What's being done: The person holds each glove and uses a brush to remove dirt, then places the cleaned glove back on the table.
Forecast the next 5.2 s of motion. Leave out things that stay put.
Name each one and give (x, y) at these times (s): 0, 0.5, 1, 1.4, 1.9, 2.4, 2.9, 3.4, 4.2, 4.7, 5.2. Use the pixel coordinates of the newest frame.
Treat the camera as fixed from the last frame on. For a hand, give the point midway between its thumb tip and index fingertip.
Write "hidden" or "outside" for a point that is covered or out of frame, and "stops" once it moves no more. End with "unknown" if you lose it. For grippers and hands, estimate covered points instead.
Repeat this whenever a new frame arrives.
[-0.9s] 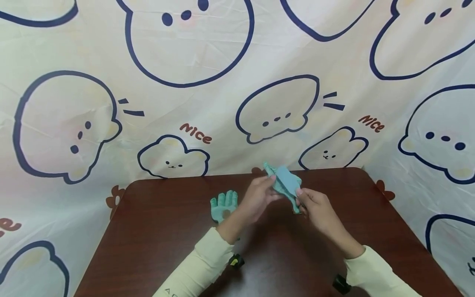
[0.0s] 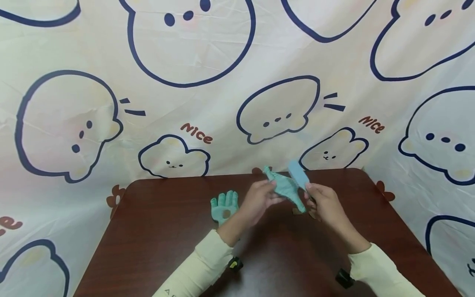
light blue brush: (301, 178) (297, 178) (296, 179) (296, 180) (304, 177) (297, 180) (304, 180) (296, 182) (292, 182) (306, 180) (310, 180)

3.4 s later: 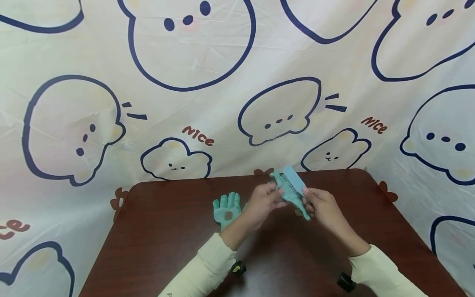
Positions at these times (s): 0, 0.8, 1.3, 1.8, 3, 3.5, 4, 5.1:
mint green glove: (289, 192) (288, 194) (293, 192) (292, 194) (280, 199) (278, 202) (271, 208) (270, 209)
light blue brush: (298, 183) (294, 183) (308, 181) (312, 182) (306, 179) (310, 180) (309, 182) (302, 188)
left hand: (282, 187) (282, 187) (282, 189) (280, 188) (274, 188) (265, 187) (257, 196) (218, 206)
right hand: (299, 196) (296, 196) (308, 193) (305, 193) (292, 196) (297, 196) (297, 197) (292, 202)

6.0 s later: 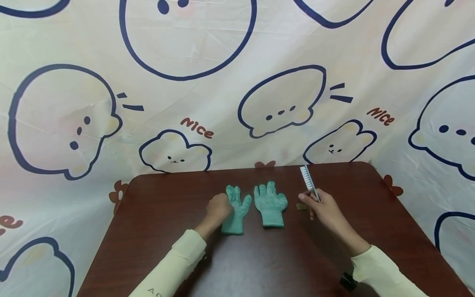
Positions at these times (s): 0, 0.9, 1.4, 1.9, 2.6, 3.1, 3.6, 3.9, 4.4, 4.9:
mint green glove: (235, 211) (236, 220) (236, 220) (238, 208) (269, 178) (284, 187) (295, 190) (301, 189) stops
light blue brush: (310, 183) (310, 183) (310, 183) (310, 184) (316, 181) (313, 179) (306, 182) (311, 182) (313, 181) (319, 176)
brown dirt patch: hidden hidden hidden hidden hidden (284, 183) (295, 184) (303, 185) (305, 183) (305, 188)
left hand: (223, 209) (223, 214) (223, 215) (230, 203) (256, 166) (271, 177) (292, 180) (291, 175) (284, 177) (287, 178)
right hand: (299, 197) (299, 197) (298, 197) (297, 200) (303, 194) (309, 190) (304, 195) (309, 195) (312, 193) (316, 190)

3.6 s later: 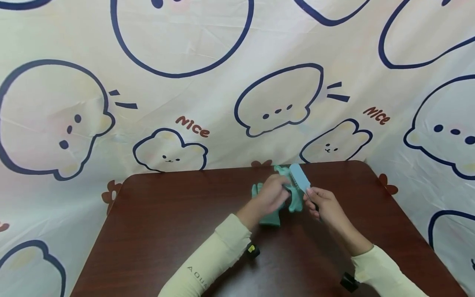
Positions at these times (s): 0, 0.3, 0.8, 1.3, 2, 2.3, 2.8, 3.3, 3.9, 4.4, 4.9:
mint green glove: (292, 190) (297, 189) (296, 186) (297, 187) (298, 186) (300, 187) (295, 185) (301, 183) (294, 183) (289, 184) (295, 185)
light blue brush: (303, 181) (308, 182) (310, 180) (316, 176) (316, 180) (322, 177) (307, 186) (319, 179) (326, 178) (299, 179) (309, 177)
brown dirt patch: (292, 184) (300, 185) (301, 183) (302, 188) (308, 186) (308, 190) hidden hidden (309, 191) stops
left hand: (289, 180) (288, 174) (281, 177) (284, 178) (281, 178) (283, 181) (280, 176) (285, 176) (277, 174) (280, 175) (280, 178)
right hand: (300, 195) (306, 195) (309, 192) (313, 190) (314, 192) (320, 189) (308, 198) (319, 193) (324, 192) (299, 192) (308, 189)

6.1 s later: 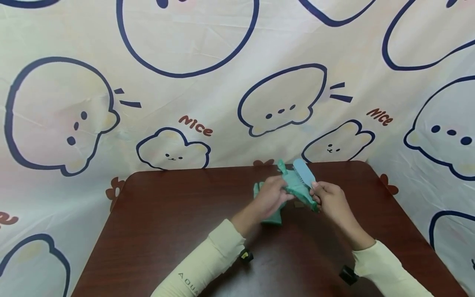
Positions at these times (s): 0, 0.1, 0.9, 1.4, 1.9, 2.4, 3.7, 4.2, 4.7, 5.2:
light blue brush: (307, 177) (307, 177) (298, 178) (309, 173) (300, 175) (299, 175) (300, 176) (321, 168) (300, 178) (307, 176)
right hand: (307, 188) (308, 188) (297, 191) (309, 186) (301, 190) (300, 188) (301, 189) (320, 179) (301, 191) (308, 188)

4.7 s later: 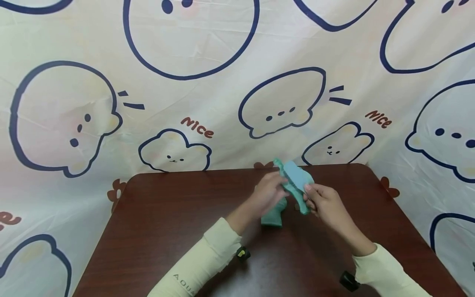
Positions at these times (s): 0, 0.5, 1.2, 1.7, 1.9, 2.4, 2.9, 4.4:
mint green glove: (293, 187) (298, 188) (291, 184) (292, 190) (294, 189) (292, 186) (285, 184) (289, 196)
light blue brush: (300, 179) (307, 177) (314, 174) (301, 181) (302, 179) (322, 172) (319, 171) (299, 174)
left hand: (286, 174) (286, 177) (280, 178) (283, 179) (281, 179) (278, 180) (275, 174) (282, 188)
right hand: (301, 192) (308, 189) (313, 187) (303, 193) (305, 191) (321, 184) (312, 184) (294, 184)

